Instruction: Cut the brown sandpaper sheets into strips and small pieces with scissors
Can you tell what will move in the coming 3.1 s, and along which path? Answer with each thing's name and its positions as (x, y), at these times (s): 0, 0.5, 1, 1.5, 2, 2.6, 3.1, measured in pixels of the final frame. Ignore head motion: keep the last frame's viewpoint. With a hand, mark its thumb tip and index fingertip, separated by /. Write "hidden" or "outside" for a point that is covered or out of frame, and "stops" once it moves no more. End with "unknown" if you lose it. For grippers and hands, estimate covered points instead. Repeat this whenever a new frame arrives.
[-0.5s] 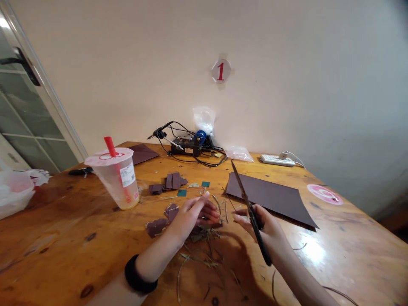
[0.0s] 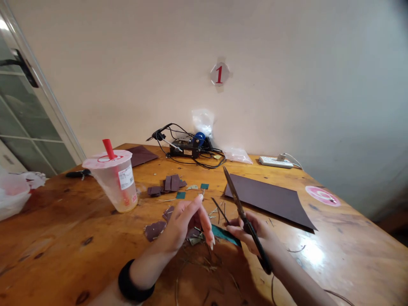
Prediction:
black-handled scissors: (243, 216) (238, 218) (245, 213) (241, 216) (241, 215) (244, 211) (252, 208)
brown sandpaper strip with teal back: (225, 235) (218, 237) (220, 222) (219, 227) (207, 220) (204, 218) (213, 215)
narrow brown sandpaper strip: (221, 212) (218, 223) (225, 213) (223, 216) (221, 215) (222, 212) (228, 205)
right hand: (226, 226)/(233, 227) (227, 242)/(237, 241) (229, 235)/(236, 228) (228, 237)/(237, 233) (227, 236)/(237, 233) (229, 225)/(237, 227) (236, 216)/(243, 220)

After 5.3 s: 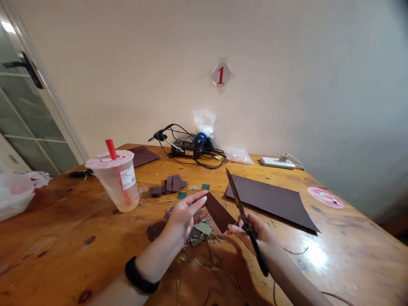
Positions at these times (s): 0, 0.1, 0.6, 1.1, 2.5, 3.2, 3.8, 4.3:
black-handled scissors: (244, 218) (244, 219) (245, 216) (237, 225) (250, 216) (249, 217) (284, 193) (323, 214)
brown sandpaper strip with teal back: (219, 212) (219, 213) (217, 213) (218, 225) (177, 177) (175, 178) (177, 182) (177, 182)
left hand: (207, 198)/(206, 192) (208, 198)/(207, 192) (209, 199)/(207, 192) (216, 205)/(215, 198) (172, 187)/(171, 187) (170, 183)/(169, 186) (174, 184)/(172, 180) (180, 186)/(178, 186)
right hand: (229, 224)/(240, 230) (228, 227)/(238, 230) (232, 222)/(240, 230) (221, 233)/(231, 237) (234, 221)/(246, 227) (234, 222)/(245, 228) (272, 193)/(277, 201) (303, 213)/(314, 225)

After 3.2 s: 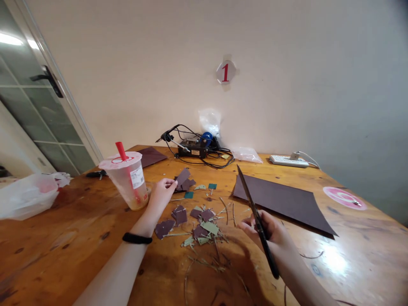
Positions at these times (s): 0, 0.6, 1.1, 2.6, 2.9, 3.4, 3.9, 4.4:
black-handled scissors: (256, 217) (295, 192) (340, 216) outside (319, 195) (309, 197) (315, 196) (299, 195)
large brown sandpaper sheet: (282, 201) (282, 201) (282, 201) (267, 172) (240, 170) (236, 175) (234, 171) (218, 166)
left hand: (177, 182)/(176, 185) (180, 183)/(179, 179) (186, 185)/(185, 185) (210, 195)/(206, 189) (194, 186)/(190, 181) (192, 190)/(190, 186) (190, 184)/(189, 181) (184, 176)/(184, 174)
right hand: (240, 221)/(253, 228) (281, 193)/(286, 201) (317, 214)/(330, 227) (329, 205)/(357, 209) (288, 200)/(300, 202) (282, 202)/(296, 203) (283, 200)/(298, 203) (278, 200)/(286, 205)

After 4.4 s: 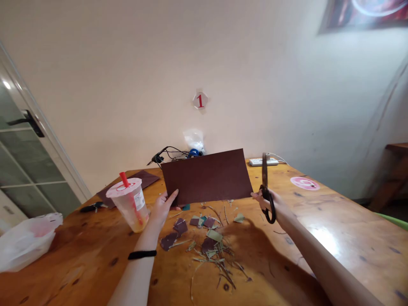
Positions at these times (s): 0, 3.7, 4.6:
black-handled scissors: (265, 188) hidden (252, 203)
large brown sandpaper sheet: (207, 178) (199, 173) (198, 172)

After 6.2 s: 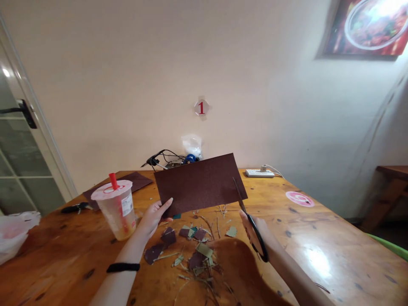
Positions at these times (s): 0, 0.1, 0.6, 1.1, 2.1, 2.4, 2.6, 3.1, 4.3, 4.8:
black-handled scissors: (246, 215) (247, 214) (247, 214) (244, 212) (241, 215) (240, 215) (240, 216) (286, 196) (271, 216) (258, 218)
large brown sandpaper sheet: (200, 184) (200, 185) (199, 183) (198, 184) (200, 186) (198, 185) (183, 175) (211, 199) (207, 188) (199, 187)
left hand: (177, 200)/(174, 204) (177, 200)/(174, 203) (176, 200)/(174, 202) (175, 201)/(173, 204) (178, 201)/(174, 203) (174, 198)/(170, 200) (165, 196)/(162, 196) (180, 204)/(177, 202) (207, 215)/(203, 223) (195, 206)/(187, 214)

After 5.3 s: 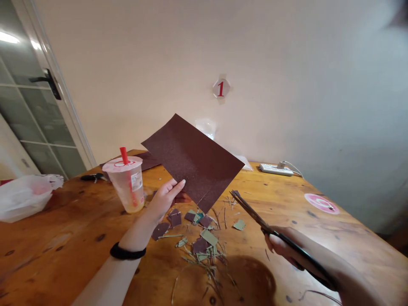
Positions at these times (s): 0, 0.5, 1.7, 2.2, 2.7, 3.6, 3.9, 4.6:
black-handled scissors: (268, 229) (255, 236) (252, 232) (251, 231) (251, 231) (251, 230) (249, 231) (247, 231)
large brown sandpaper sheet: (193, 161) (201, 166) (205, 165) (204, 165) (203, 164) (201, 164) (200, 165) (203, 169)
left hand: (191, 182)/(182, 190) (196, 186)/(184, 194) (200, 188)/(188, 196) (200, 188)/(186, 196) (200, 187)/(186, 196) (200, 188)/(188, 196) stops
right hand: (267, 239)/(276, 251) (251, 238)/(261, 254) (250, 236)/(260, 254) (244, 234)/(263, 252) (244, 232)/(263, 251) (240, 232)/(261, 251) (241, 237)/(259, 252) (239, 238)/(260, 250)

